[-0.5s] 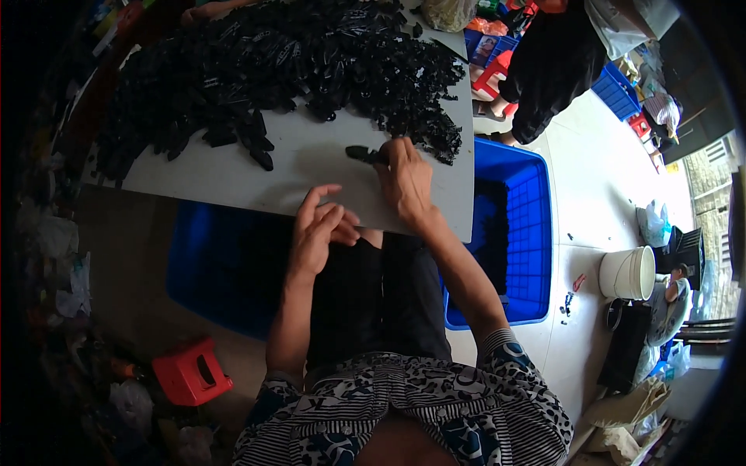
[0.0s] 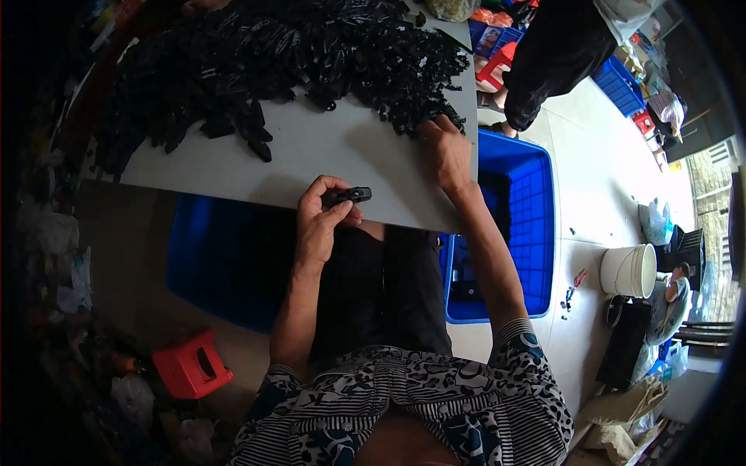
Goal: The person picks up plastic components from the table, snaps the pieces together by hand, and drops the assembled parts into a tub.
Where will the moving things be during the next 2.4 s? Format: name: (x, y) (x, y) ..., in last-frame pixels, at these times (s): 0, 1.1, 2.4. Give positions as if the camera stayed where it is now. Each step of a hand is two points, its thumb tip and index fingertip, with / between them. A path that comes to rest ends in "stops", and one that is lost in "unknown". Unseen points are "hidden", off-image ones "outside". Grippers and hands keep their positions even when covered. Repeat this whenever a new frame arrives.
long black plastic piece: (349, 196) (354, 216) (349, 240)
small black plastic clip: hidden (368, 216) (358, 241)
left hand: (349, 199)/(347, 188) (364, 219)/(365, 207) (348, 239)/(350, 238)
right hand: (428, 141)/(424, 131) (372, 220)/(371, 213) (363, 244)/(358, 235)

